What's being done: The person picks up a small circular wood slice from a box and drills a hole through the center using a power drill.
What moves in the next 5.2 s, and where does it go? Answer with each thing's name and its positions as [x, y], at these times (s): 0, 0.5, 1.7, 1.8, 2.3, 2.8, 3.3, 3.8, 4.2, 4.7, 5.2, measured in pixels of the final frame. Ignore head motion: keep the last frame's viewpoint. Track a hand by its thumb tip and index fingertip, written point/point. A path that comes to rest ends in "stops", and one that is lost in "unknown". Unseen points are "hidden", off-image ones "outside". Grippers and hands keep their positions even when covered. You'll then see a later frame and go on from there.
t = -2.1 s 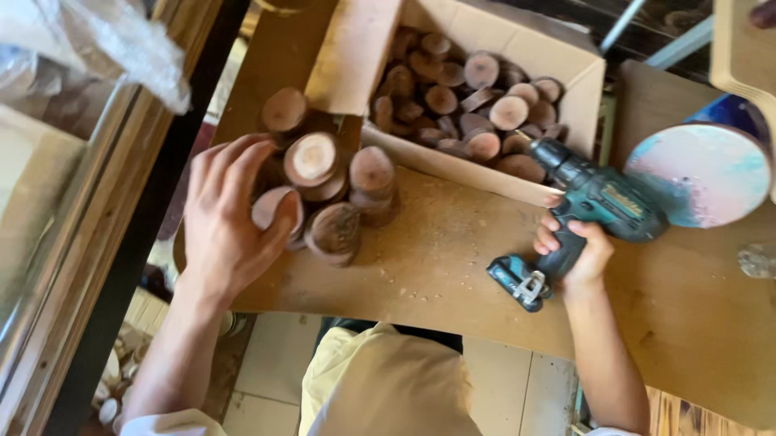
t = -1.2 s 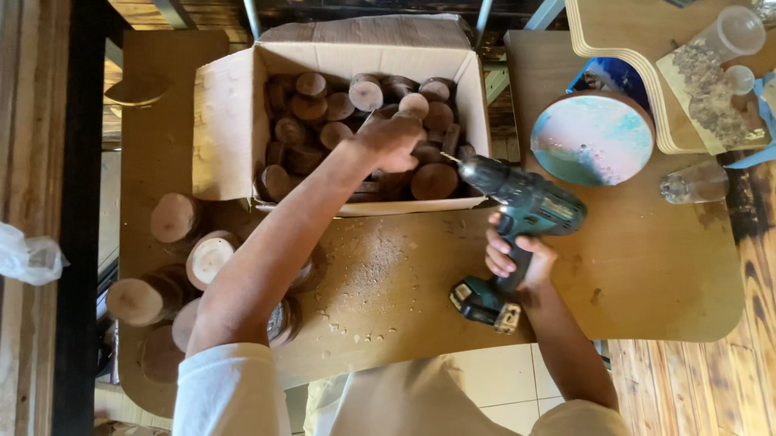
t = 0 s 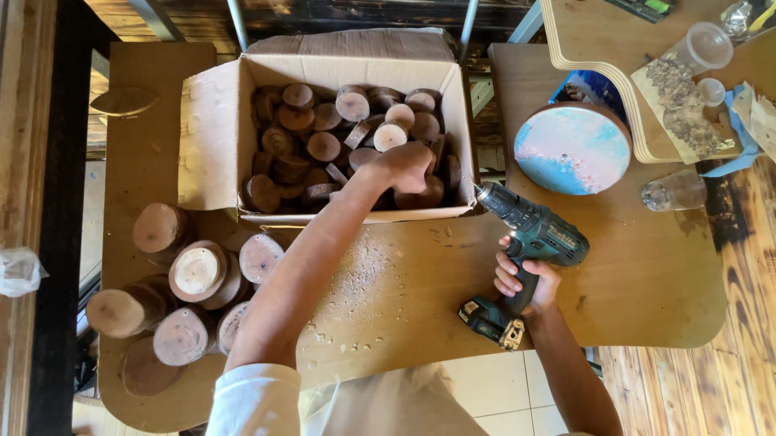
green cordless power drill: [538, 235] [539, 238] [481, 263] [471, 260] [465, 293] [463, 287] [467, 278] [468, 288] [469, 296] stops
round wood slice with bark edge: [420, 187] [447, 156] [351, 259] [347, 258] [340, 254] [339, 259] [342, 257] stops
left hand: [415, 189]/[416, 185] [463, 155]/[457, 146] [327, 249]/[350, 225] [316, 249]/[347, 225] [309, 251]/[339, 221] [314, 254]/[339, 225] [316, 248]/[342, 226] [317, 248]/[345, 225] [318, 247]/[348, 225] stops
right hand: [529, 269]/[500, 240] [529, 270]/[500, 242] [471, 305]/[440, 279] [456, 306]/[427, 277] [440, 334]/[416, 303] [446, 328]/[417, 301] [455, 317]/[424, 298] [446, 330]/[421, 304] [446, 337]/[423, 309] stops

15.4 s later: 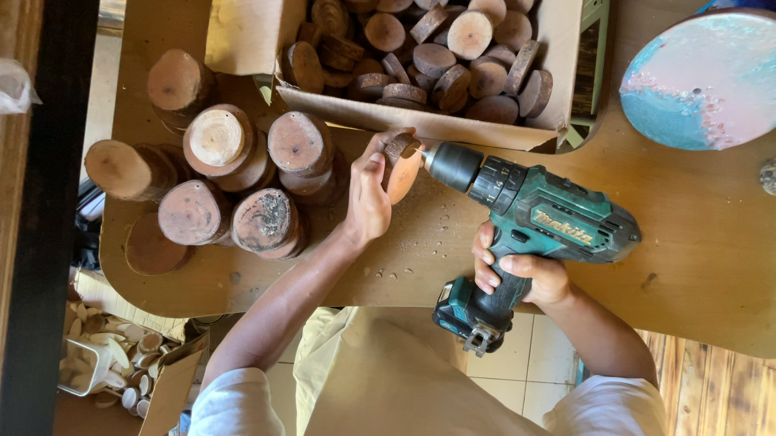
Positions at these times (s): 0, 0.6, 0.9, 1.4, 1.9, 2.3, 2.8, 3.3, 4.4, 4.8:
left hand: [375, 154]/[414, 128] [370, 155]/[411, 126] [373, 152]/[411, 127] [372, 153]/[411, 128] [372, 153]/[411, 127] [372, 154]/[410, 126] [380, 148]/[413, 121] [384, 150]/[419, 136] [384, 155]/[421, 154] [382, 158]/[419, 160]

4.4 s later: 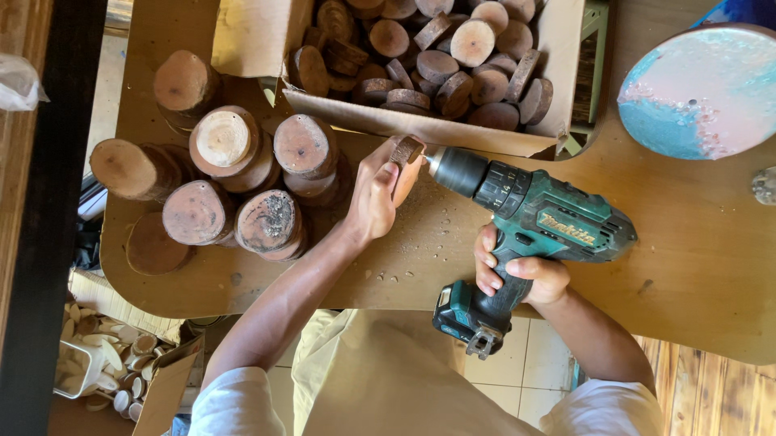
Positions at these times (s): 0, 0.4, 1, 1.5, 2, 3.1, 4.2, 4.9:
left hand: [390, 157]/[425, 156] [388, 159]/[423, 163] [388, 159]/[420, 165] [384, 162]/[422, 161] [390, 161]/[422, 169] [388, 160]/[422, 164] [398, 163]/[413, 179] [391, 159]/[412, 172]

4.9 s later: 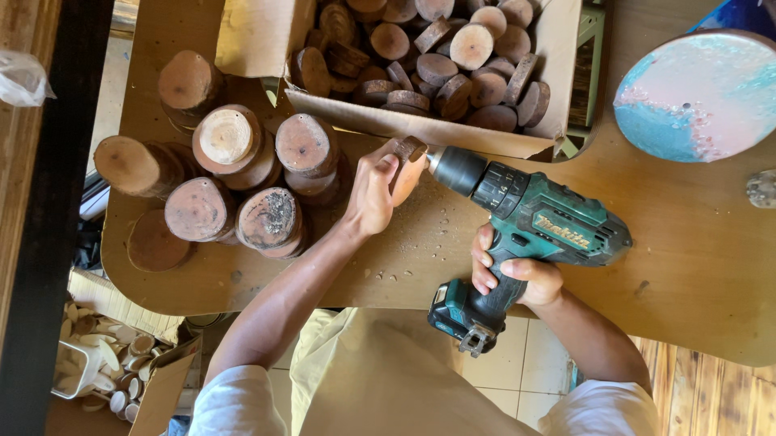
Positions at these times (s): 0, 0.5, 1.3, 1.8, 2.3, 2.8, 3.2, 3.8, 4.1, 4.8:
green cordless power drill: [544, 224] [551, 227] [550, 224] [551, 224] [551, 222] [550, 221] [550, 222] [573, 216] [593, 189] [587, 172]
round wood slice with bark edge: [409, 168] [414, 167] [415, 163] [410, 160] [411, 160] [412, 160] [415, 164] [392, 153] [413, 174] [418, 168]
left hand: [391, 157]/[411, 171] [437, 181]/[431, 172] [423, 175]/[425, 176] [416, 173]/[420, 168] [418, 175]/[420, 170] [420, 176]/[425, 163] [424, 179]/[426, 170] [404, 161]/[406, 113] [422, 185]/[437, 145] [426, 173]/[427, 156]
right hand: [505, 274]/[483, 246] [507, 274]/[485, 245] [507, 271]/[487, 244] [509, 270]/[487, 243] [508, 270]/[488, 245] [507, 269]/[489, 244] [507, 270]/[489, 245] [536, 263]/[503, 219] [558, 227]/[528, 184] [561, 205]/[530, 170]

